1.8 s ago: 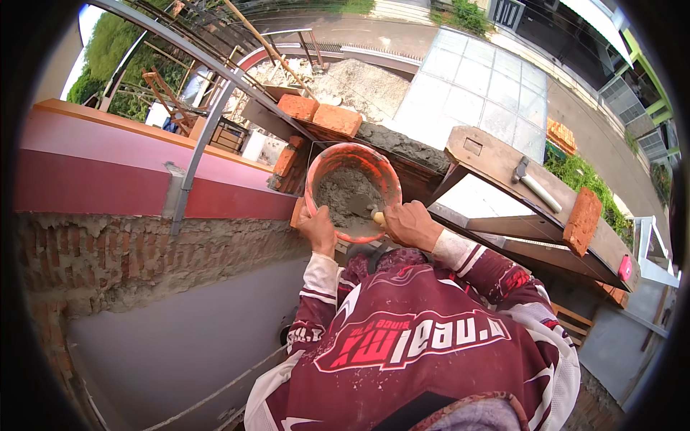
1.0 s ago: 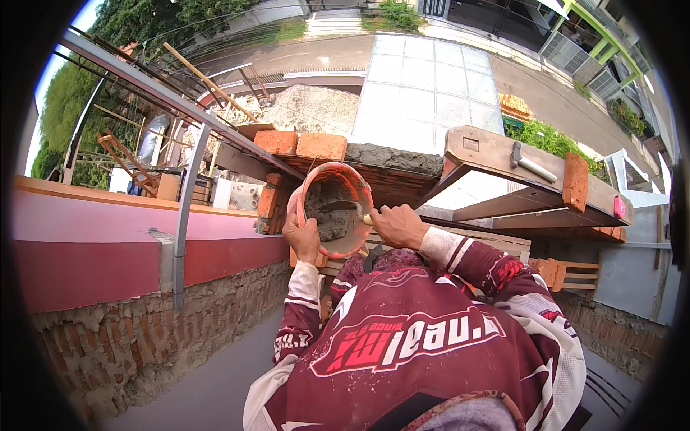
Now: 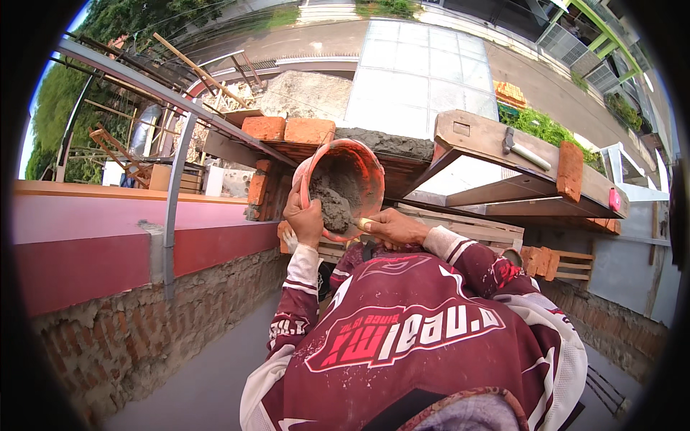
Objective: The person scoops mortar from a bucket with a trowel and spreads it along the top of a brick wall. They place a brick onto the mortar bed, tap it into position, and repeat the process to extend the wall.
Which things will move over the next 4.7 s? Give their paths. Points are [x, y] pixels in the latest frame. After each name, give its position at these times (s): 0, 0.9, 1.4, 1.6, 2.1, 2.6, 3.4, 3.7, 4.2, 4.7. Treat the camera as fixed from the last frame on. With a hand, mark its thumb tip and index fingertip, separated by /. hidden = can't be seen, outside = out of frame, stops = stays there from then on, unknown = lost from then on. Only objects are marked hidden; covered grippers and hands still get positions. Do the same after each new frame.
orange mortar bucket: [340, 190] [343, 191] [345, 197] [349, 199] [339, 198] [306, 243] [299, 240] [311, 226] [336, 204] [343, 194]
wooden-handled trowel: [351, 220] [375, 186] [363, 217] [368, 202] [362, 216] [415, 150] [416, 163] [400, 164] [351, 229] [377, 197]
left hand: [313, 200]/[313, 194] [319, 199]/[317, 197] [317, 207]/[310, 187] [323, 206]/[320, 188] [311, 209]/[310, 204] [288, 262]/[284, 258] [280, 262]/[276, 258] [289, 243]/[286, 235] [311, 210]/[308, 215] [319, 199]/[319, 203]
right hand: [366, 227]/[373, 235] [396, 196]/[400, 187] [380, 227]/[384, 227] [392, 213]/[391, 199] [378, 220]/[383, 230] [416, 158]/[420, 156] [412, 171]/[417, 175] [406, 185]/[413, 179] [366, 236]/[368, 240] [390, 209]/[396, 204]

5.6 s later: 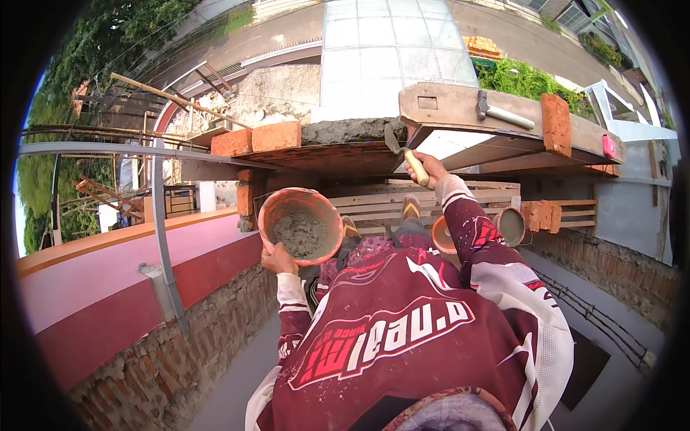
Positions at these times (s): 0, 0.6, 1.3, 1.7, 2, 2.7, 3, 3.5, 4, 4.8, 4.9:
orange mortar bucket: [301, 226] [318, 205] [307, 198] [313, 202] [299, 225] [296, 288] [289, 274] [293, 262] [303, 267] [354, 215] [356, 217]
wooden-handled trowel: [403, 153] [342, 205] [337, 197] [332, 226] [336, 176] [330, 137] [369, 138] [354, 178] [366, 161] [369, 189] [367, 218]
left hand: [280, 244]/[277, 241] [296, 221]/[289, 208] [281, 215]/[279, 210] [295, 211]/[294, 212] [286, 251]/[283, 252] [290, 314]/[289, 314] [285, 300]/[285, 302] [285, 292]/[281, 293] [292, 293]/[286, 290] [336, 236]/[332, 233] [336, 237]/[332, 234]
right hand: [413, 150]/[404, 159] [350, 215]/[355, 212] [362, 207]/[358, 195] [345, 234]/[346, 233] [353, 180]/[352, 178] [337, 145]/[341, 143] [374, 145]/[379, 142] [363, 194]/[367, 184] [372, 177]/[375, 167] [396, 202]/[400, 183] [468, 164]/[480, 152]

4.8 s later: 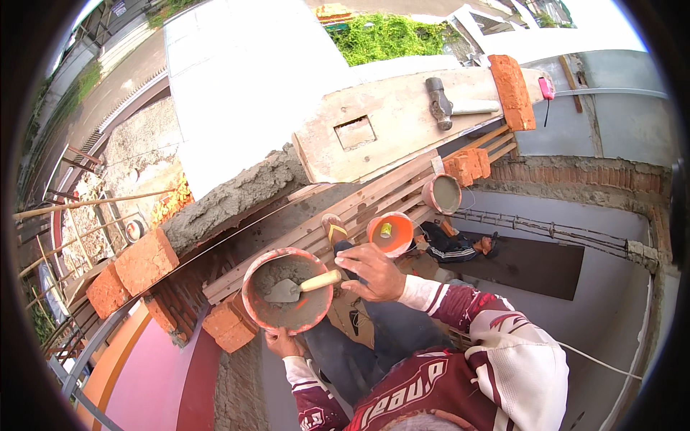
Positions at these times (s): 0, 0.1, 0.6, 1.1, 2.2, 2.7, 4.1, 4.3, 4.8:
orange mortar bucket: [287, 291] [290, 292] [297, 317] [283, 354] [293, 371] [286, 365] [285, 372] [283, 365] [282, 327]
wooden-handled trowel: [303, 288] [304, 285] [307, 310] [288, 344] [296, 360] [289, 354] [289, 361] [288, 354] [288, 323]
whole red brick: [512, 93] [512, 93] [509, 91] [199, 234] [199, 216] [208, 210] [208, 219] [206, 217] [205, 223]
left hand: [283, 327]/[277, 326] [284, 327]/[277, 326] [306, 344]/[302, 346] [307, 364]/[305, 368] [326, 381]/[322, 383] [317, 378]/[314, 381] [315, 387]/[305, 385] [313, 382]/[302, 380] [303, 352]/[297, 355]
right hand: [346, 285]/[340, 261] [437, 203]/[451, 179] [508, 89]/[510, 68] [290, 266]/[152, 150] [226, 228]/[183, 213] [205, 217]/[188, 188] [210, 225]/[187, 199] [206, 224]/[184, 198] [306, 302]/[295, 285]

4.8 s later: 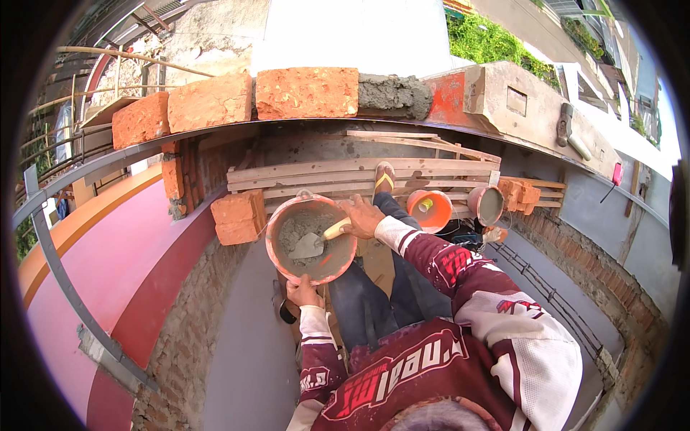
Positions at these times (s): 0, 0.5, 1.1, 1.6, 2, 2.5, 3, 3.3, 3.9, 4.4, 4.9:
orange mortar bucket: [310, 239] [345, 207] [335, 185] [332, 192] stops
wooden-handled trowel: [323, 237] [360, 218] [344, 185] [342, 191] stops
white-handled hammer: [572, 136] [572, 136] [553, 180] [526, 225] [312, 206] [252, 182] [255, 180] [256, 179] [249, 188] [236, 215] [234, 238]
red brick with pale speck: [234, 209] [234, 209] [234, 209] [234, 209] [234, 209] [234, 209] [234, 209] [234, 208] [222, 217] [226, 246] [234, 245]
left hand: [307, 275]/[300, 275] [331, 233]/[326, 239] [327, 207]/[321, 208] [271, 223]/[273, 235] [254, 237]/[268, 223] [255, 243]/[269, 232] [249, 221]/[260, 202] [250, 218]/[256, 201] [238, 206]/[245, 208] [235, 251]/[239, 246] [234, 250]/[240, 244]
right hand: [344, 226]/[341, 205] [388, 240]/[381, 210] [596, 159]/[602, 148] [534, 239]/[546, 220] [336, 213]/[350, 208] [259, 185]/[272, 183] [265, 185]/[280, 181] [264, 185]/[281, 182] [261, 194]/[276, 191] [248, 222]/[258, 213] [246, 242]/[244, 230]

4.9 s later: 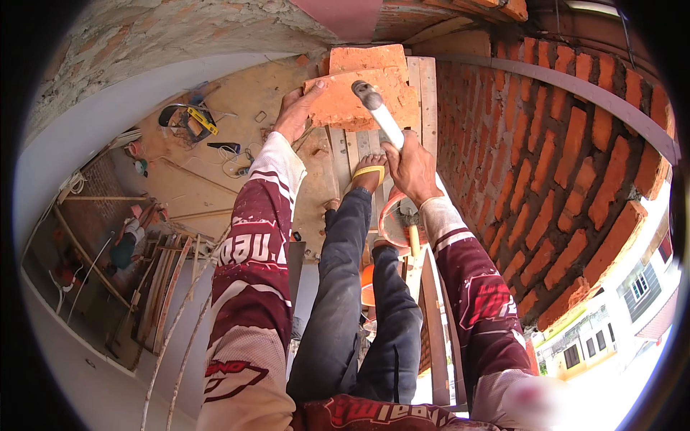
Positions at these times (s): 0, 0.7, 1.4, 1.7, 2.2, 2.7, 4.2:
white-handled hammer: [381, 114] [434, 154] [385, 135] [401, 149] [403, 223] [403, 256] [452, 332]
red brick with pale speck: [350, 99] [336, 106] [332, 156] [331, 103] [328, 84] [342, 87] [436, 350]
left hand: [320, 83]/[323, 86] [310, 101]/[311, 100] [297, 158]/[299, 149] [297, 109]/[303, 106] [320, 83]/[297, 93] [354, 85]/[304, 50] [424, 347]/[422, 327]
right hand: [382, 147]/[400, 139] [429, 174]/[431, 180] [364, 149]/[365, 152] [381, 172]/[383, 167] [386, 247]/[389, 239] [387, 276]/[386, 274] [427, 350]/[430, 343]

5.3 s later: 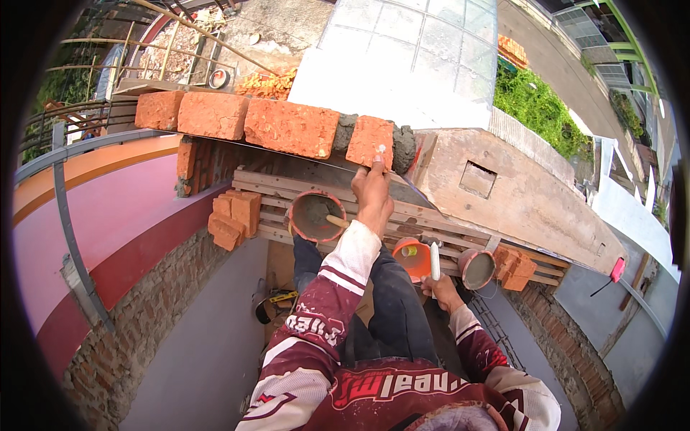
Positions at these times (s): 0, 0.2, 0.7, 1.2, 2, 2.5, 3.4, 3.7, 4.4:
white-handled hammer: [434, 258] [434, 256] [433, 257] [430, 260] [422, 261] [420, 262] [458, 283] [565, 237] [570, 224]
left hand: [377, 156]/[379, 157] [376, 157]/[379, 158] [348, 173]/[351, 171] [369, 154]/[369, 156] [371, 152]/[369, 152] [371, 152]/[368, 152] [348, 224]/[341, 223] [325, 296]/[298, 284] [318, 297]/[299, 287]
right hand: [423, 278]/[424, 279] [423, 276]/[425, 275] [423, 278]/[423, 277] [421, 284]/[425, 284] [416, 288]/[422, 282] [415, 290]/[421, 285] [460, 305]/[466, 292] [559, 266]/[569, 255] [385, 311]/[400, 293]

